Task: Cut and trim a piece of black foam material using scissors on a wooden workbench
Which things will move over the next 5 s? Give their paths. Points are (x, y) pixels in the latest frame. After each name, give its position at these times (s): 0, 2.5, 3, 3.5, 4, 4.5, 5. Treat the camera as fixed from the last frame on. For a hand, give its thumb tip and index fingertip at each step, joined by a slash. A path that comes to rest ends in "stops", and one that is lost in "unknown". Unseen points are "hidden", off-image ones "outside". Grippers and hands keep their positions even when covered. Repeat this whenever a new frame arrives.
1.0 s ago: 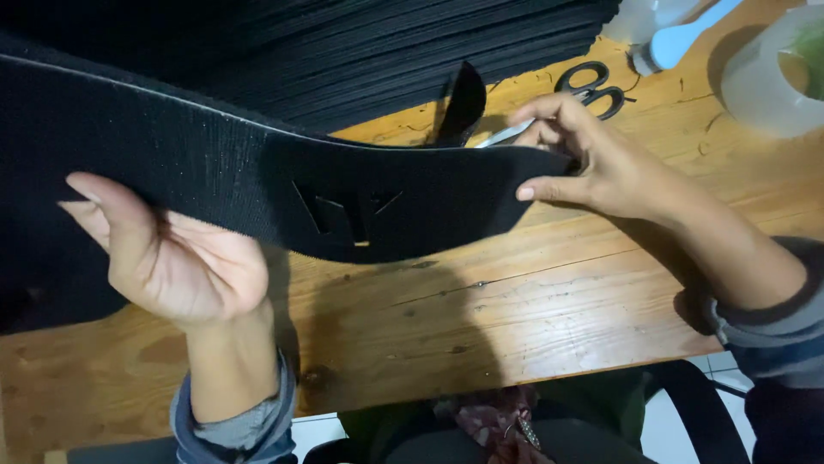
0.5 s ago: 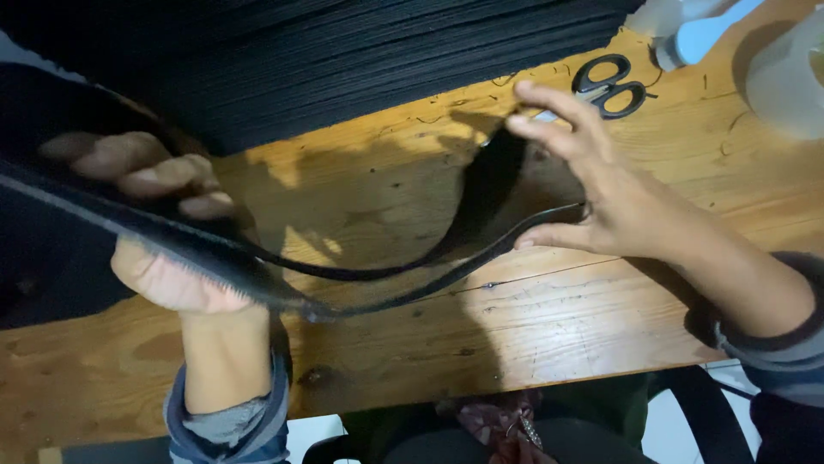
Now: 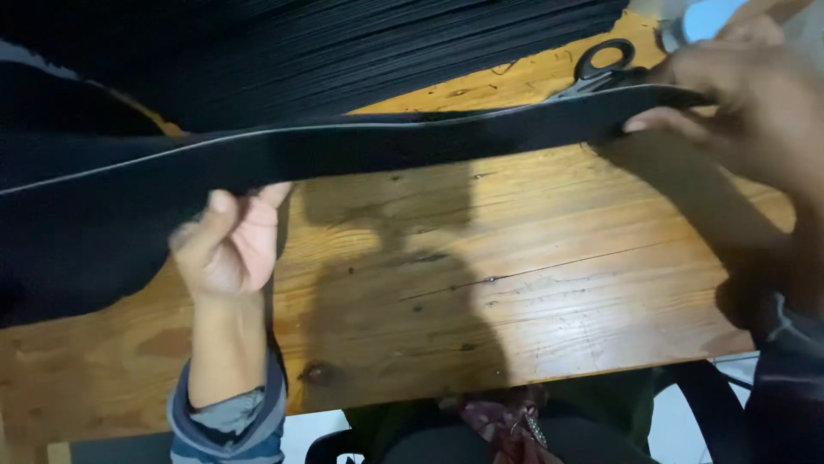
black layered foam strip with logo: (335, 150) (441, 136) (444, 125) (444, 135) (431, 144) (432, 139) (422, 172)
left hand: (228, 195)/(214, 164) (193, 194)/(186, 204) (179, 191)/(172, 183) (192, 194)/(182, 194) (190, 196)/(175, 207) (187, 191)/(176, 212) (186, 235)/(177, 256)
right hand: (633, 126)/(661, 107) (667, 84)/(655, 66) unknown

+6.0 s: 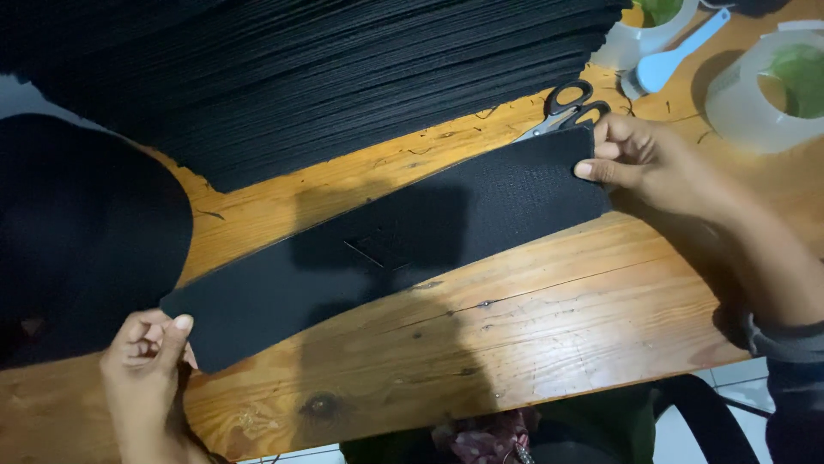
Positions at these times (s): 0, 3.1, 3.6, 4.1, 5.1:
black layered foam strip with logo: (391, 242) (452, 173) (449, 171) (446, 182) (413, 240)
left hand: (185, 319)/(178, 329) (259, 254)/(243, 252) (260, 254)/(243, 248) (255, 270)/(227, 270) (220, 351)/(192, 343)

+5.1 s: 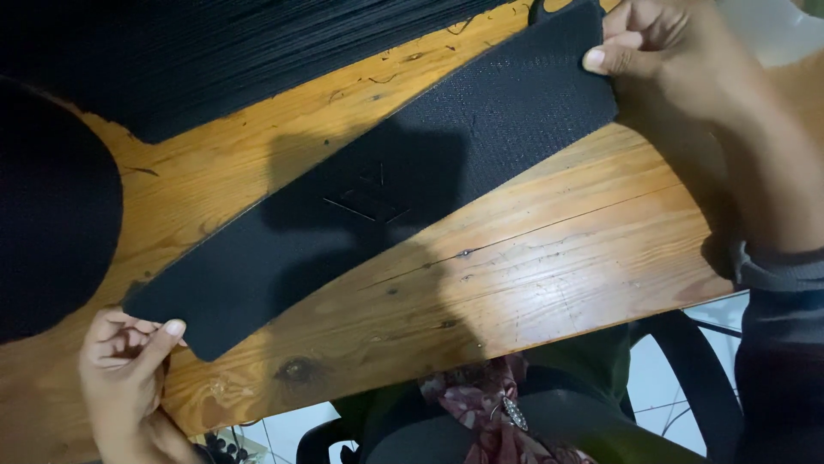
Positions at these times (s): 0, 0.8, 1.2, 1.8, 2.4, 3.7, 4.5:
black layered foam strip with logo: (373, 193) (351, 301) (342, 331) (331, 288) (330, 278) (334, 284) (336, 284)
black-handled scissors: (541, 18) (541, 18) (541, 18) (541, 18) (541, 18) (523, 46) (508, 62)
left hand: (174, 327)/(138, 322) (147, 440)/(160, 364) (377, 225)/(387, 226) (360, 174)/(339, 205) (367, 184)/(311, 203) (357, 180)/(308, 203) (357, 181)/(307, 205)
right hand: (583, 57)/(652, 65) (471, 147)/(501, 146) (393, 189)/(424, 194) (405, 156)/(395, 139) (409, 164)/(406, 151) (545, 61)/(536, 25) (583, 54)/(544, 28)

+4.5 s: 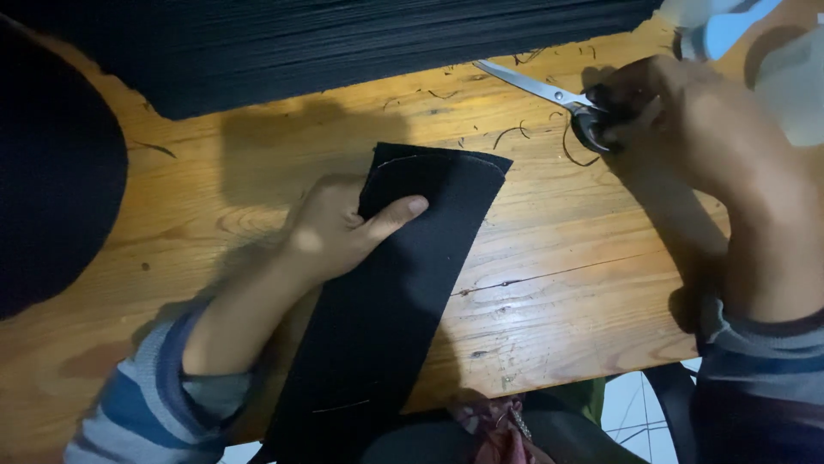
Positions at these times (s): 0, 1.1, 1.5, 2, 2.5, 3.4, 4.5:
black-handled scissors: (569, 101) (591, 110) (553, 186) (553, 185) stops
left hand: (417, 200)/(357, 218) (415, 203)/(371, 215) (414, 199)/(357, 216) (413, 201)/(369, 213) (416, 204)/(379, 214) (419, 208)/(410, 188) (421, 208)/(402, 203)
right hand: (659, 110)/(619, 77) (584, 177)/(611, 108) (560, 248)/(571, 199) (563, 252)/(578, 191) (563, 253)/(578, 191) (560, 247)/(576, 187) (558, 248)/(574, 183)

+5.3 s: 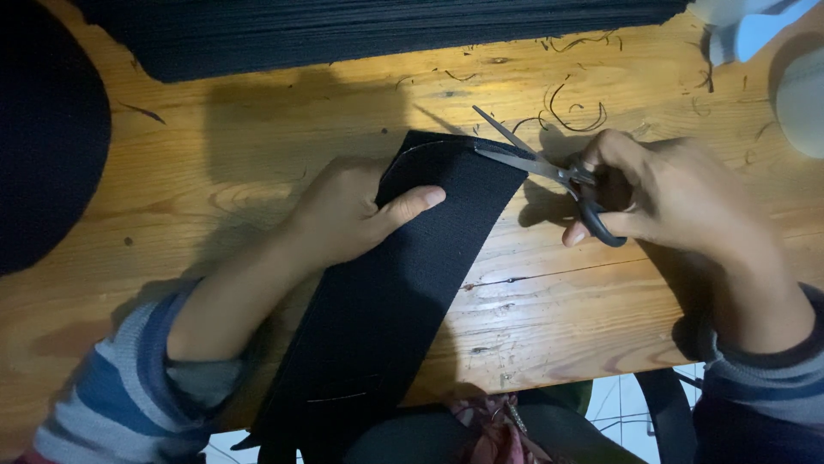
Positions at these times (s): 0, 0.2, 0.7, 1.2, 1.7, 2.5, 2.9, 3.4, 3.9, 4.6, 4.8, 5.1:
black-handled scissors: (563, 174) (565, 174) (560, 176) (557, 177) (557, 176) (557, 175) (553, 178) (554, 176) (554, 174) (542, 175) stops
left hand: (435, 194)/(419, 182) (434, 194)/(412, 192) (440, 198)/(431, 162) (437, 198)/(422, 177) (440, 200)/(412, 196) (437, 199)/(422, 185) (439, 203)/(428, 179) (439, 200)/(411, 204) (441, 199)/(410, 211) (440, 201)/(422, 207) (437, 198)/(397, 216) (436, 198)/(407, 207)
right hand: (572, 247)/(606, 178) (573, 246)/(609, 182) (573, 237)/(584, 181) (570, 247)/(606, 190) (568, 244)/(586, 179) (570, 241)/(590, 183) (564, 246)/(587, 183) (566, 243)/(582, 186) (558, 238)/(577, 183) (554, 242)/(585, 177) (551, 244)/(573, 187) (551, 248)/(584, 190)

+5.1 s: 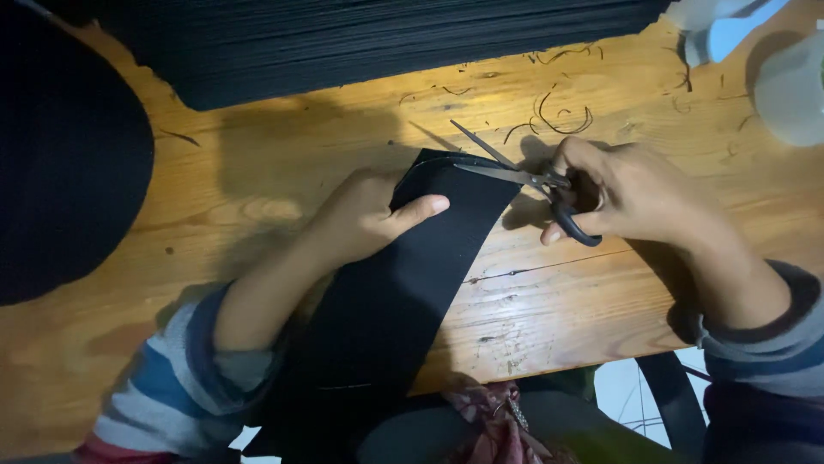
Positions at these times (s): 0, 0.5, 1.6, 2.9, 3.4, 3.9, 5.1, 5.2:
left hand: (439, 201)/(414, 211) (441, 204)/(416, 210) (441, 201)/(414, 211) (442, 204)/(431, 204) (444, 204)/(426, 208) (442, 203)/(409, 211) stops

